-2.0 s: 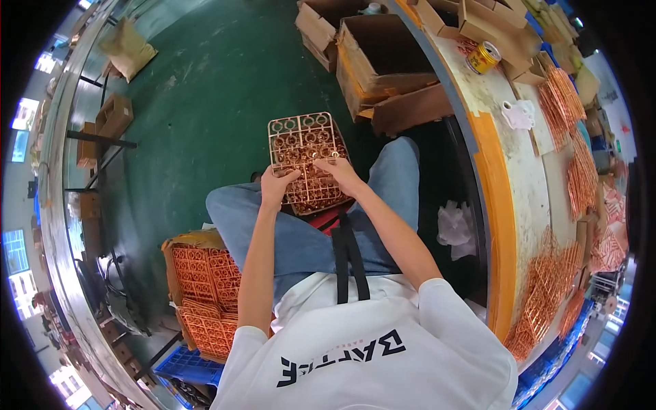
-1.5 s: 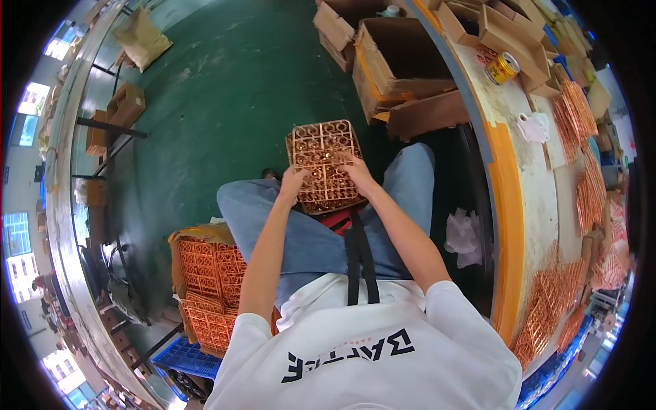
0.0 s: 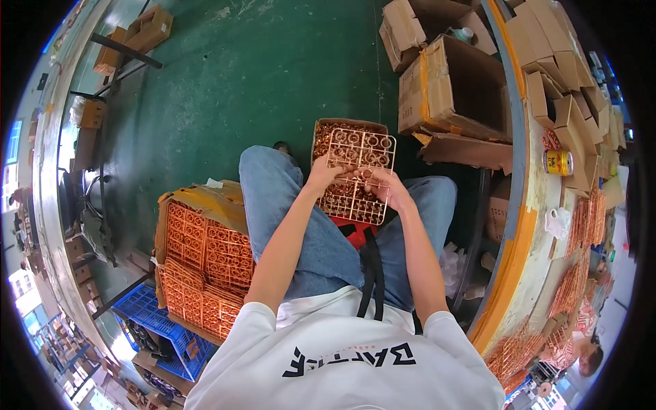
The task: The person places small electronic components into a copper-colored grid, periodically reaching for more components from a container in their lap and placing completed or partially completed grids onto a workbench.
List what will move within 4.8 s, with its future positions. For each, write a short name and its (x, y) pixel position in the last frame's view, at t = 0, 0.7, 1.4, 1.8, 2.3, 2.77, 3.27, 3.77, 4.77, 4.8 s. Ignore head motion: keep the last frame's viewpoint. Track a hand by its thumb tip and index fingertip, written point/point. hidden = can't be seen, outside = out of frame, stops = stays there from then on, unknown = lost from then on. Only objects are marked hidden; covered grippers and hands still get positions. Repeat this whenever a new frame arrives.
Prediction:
copper-colored plastic grid: (357, 175) (345, 173) (346, 177) (340, 171) (342, 183) (345, 187) (336, 193) (340, 178) (607, 230) (606, 229)
left hand: (346, 169)/(343, 159) (332, 156)/(330, 143) (340, 170)/(333, 154) (330, 159)/(331, 155) (322, 172)/(321, 169) (343, 176)/(334, 168) (332, 181)/(327, 173) (323, 153)/(326, 150) (332, 166)/(326, 166) (335, 169)/(329, 168)
right hand: (373, 171)/(366, 170) (367, 172)/(366, 155) (360, 168)/(366, 161) (361, 174)/(359, 164) (354, 180)/(349, 169) (363, 174)/(367, 173) (357, 179)/(352, 176) (367, 157)/(370, 147) (600, 255)/(596, 250) (601, 257)/(597, 253)

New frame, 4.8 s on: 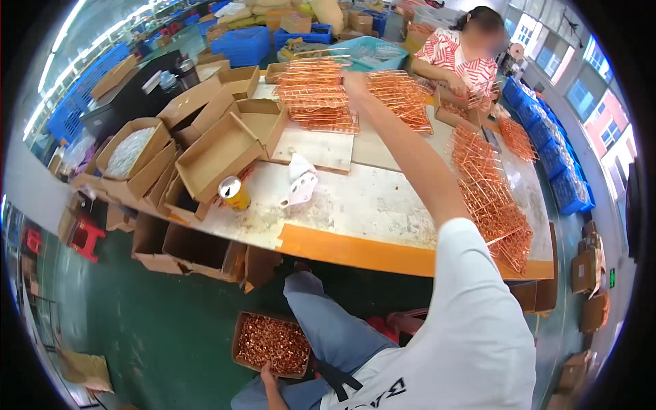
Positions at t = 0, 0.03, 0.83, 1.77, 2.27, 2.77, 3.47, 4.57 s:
copper-colored plastic grid: (318, 56) (318, 55) (371, 89) (371, 89) (371, 89) hidden hidden hidden
copper-colored plastic grid: hidden hidden (451, 187) (443, 184) (456, 169) (247, 352) (261, 351) (262, 354)
left hand: (267, 361)/(269, 361) (269, 360)/(271, 359) (371, 245)/(376, 240) (399, 229)/(399, 218) (397, 222)/(383, 197) (261, 370)/(256, 370) (264, 370)/(257, 369) (266, 366)/(267, 364)
right hand: (339, 72)/(335, 80) (344, 67)/(341, 74) (389, 193)/(388, 192) (459, 179)/(468, 164) (469, 152)/(466, 144) (277, 323)/(269, 325) (263, 361)/(264, 359) (264, 353)/(263, 350)

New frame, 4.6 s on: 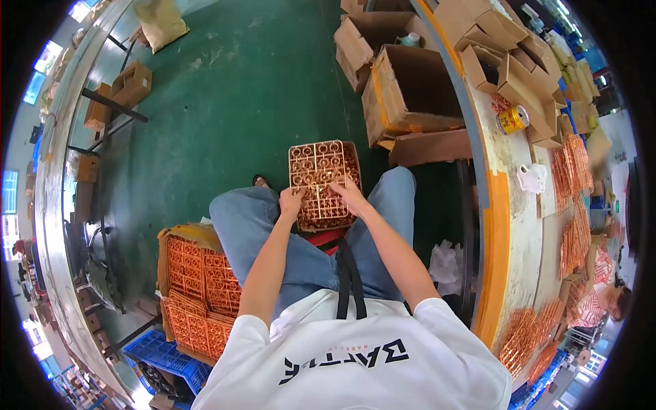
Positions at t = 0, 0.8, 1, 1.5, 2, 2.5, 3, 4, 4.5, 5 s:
copper-colored plastic grid: (319, 181) (317, 187) (320, 193) (326, 193) (328, 197) (324, 197) (323, 205) stops
left hand: (302, 190)/(304, 190) (301, 189)/(299, 184) (308, 196)/(305, 192) (317, 191)/(315, 188) (312, 195)/(315, 190) (295, 186)/(309, 186) (308, 190)/(305, 187) (308, 191)/(309, 189) (310, 183)/(313, 188) (315, 182)/(316, 180)
right hand: (330, 184)/(331, 182) (330, 181)/(325, 180) (329, 196)/(329, 193) (342, 191)/(340, 187) (343, 193)/(341, 184) (339, 179)/(334, 178) (334, 186)/(334, 187) stops

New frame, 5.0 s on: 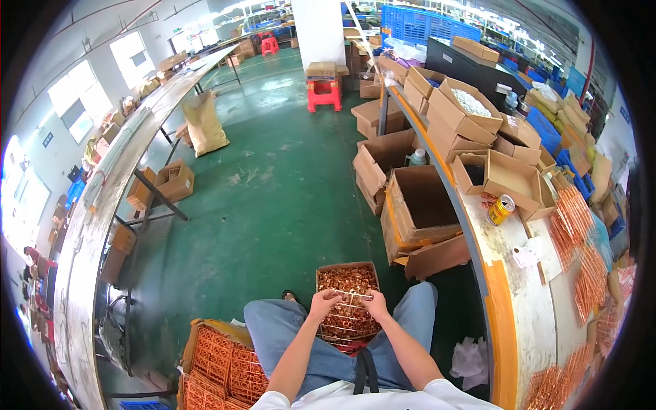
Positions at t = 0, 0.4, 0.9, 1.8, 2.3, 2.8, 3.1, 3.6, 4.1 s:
copper-colored plastic grid: (348, 314) (348, 312) (350, 315) (348, 314) (349, 322) (342, 301) (359, 297) (607, 277) (604, 280)
left hand: (340, 295)/(341, 294) (336, 293)/(333, 295) (341, 296)/(339, 295) (330, 291)/(333, 291) (329, 290)/(332, 291) (318, 282)/(326, 287) (329, 275)/(338, 276) (350, 281)/(350, 286) (506, 336)/(502, 339)
right hand: (360, 300)/(364, 298) (361, 293)/(358, 293) (359, 299)/(356, 298) (362, 294)/(357, 297) (365, 291)/(362, 294) (352, 299)/(350, 301) (366, 292)/(365, 294) (603, 287)/(601, 288) unknown

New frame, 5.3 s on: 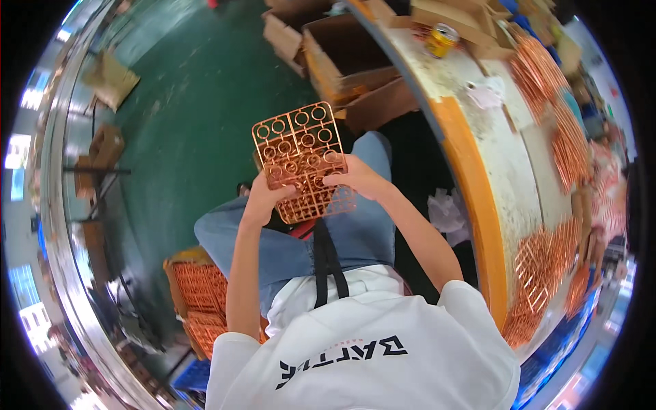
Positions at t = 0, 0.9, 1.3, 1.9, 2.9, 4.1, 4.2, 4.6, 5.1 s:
copper-colored plastic grid: (304, 163) (299, 171) (290, 175) (294, 178) (296, 183) (292, 184) (291, 186) (298, 188) (297, 186)
left hand: (294, 187)/(287, 169) (285, 180)/(278, 174) (272, 174)/(272, 169) (287, 175)/(277, 171) (278, 175)/(277, 174) (273, 171)/(270, 164) (274, 172)/(271, 164) (278, 173)/(275, 174) (276, 177)/(275, 171)
right hand: (325, 180)/(319, 170) (308, 172)/(307, 167) (300, 164)/(297, 158) (302, 169)/(304, 166) (300, 163)/(302, 163) (302, 166)/(297, 161) (300, 164)/(296, 160) (303, 167)/(310, 167) (306, 166)/(304, 160)

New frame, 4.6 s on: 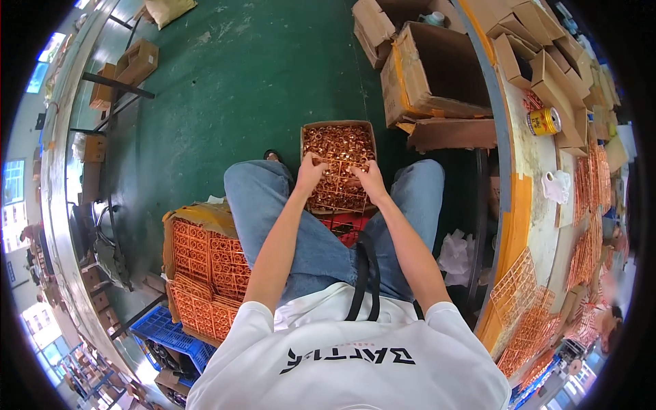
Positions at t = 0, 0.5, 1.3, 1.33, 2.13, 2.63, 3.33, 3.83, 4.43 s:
copper-colored plastic grid: (339, 187) (336, 183) (565, 264) (577, 278) hidden hidden hidden hidden hidden
copper-colored plastic grid: (514, 287) (514, 287) (514, 287) (514, 287) (509, 269) (401, 179) (336, 159) (337, 169) (342, 169)
left hand: (324, 163)/(319, 163) (318, 165)/(319, 158) (531, 232)/(527, 215) (524, 247)/(524, 227) (486, 283)/(495, 263) (365, 237)/(388, 221) (316, 169)/(312, 160) (323, 178)/(327, 172) (332, 168)/(330, 162)
right hand: (352, 168)/(359, 170) (355, 167)/(354, 160) (578, 282)/(579, 280) (584, 280)/(585, 278) (510, 314)/(515, 314) (436, 200)/(420, 192) (346, 170)/(349, 171) (350, 184)/(345, 173) (365, 180)/(359, 171)

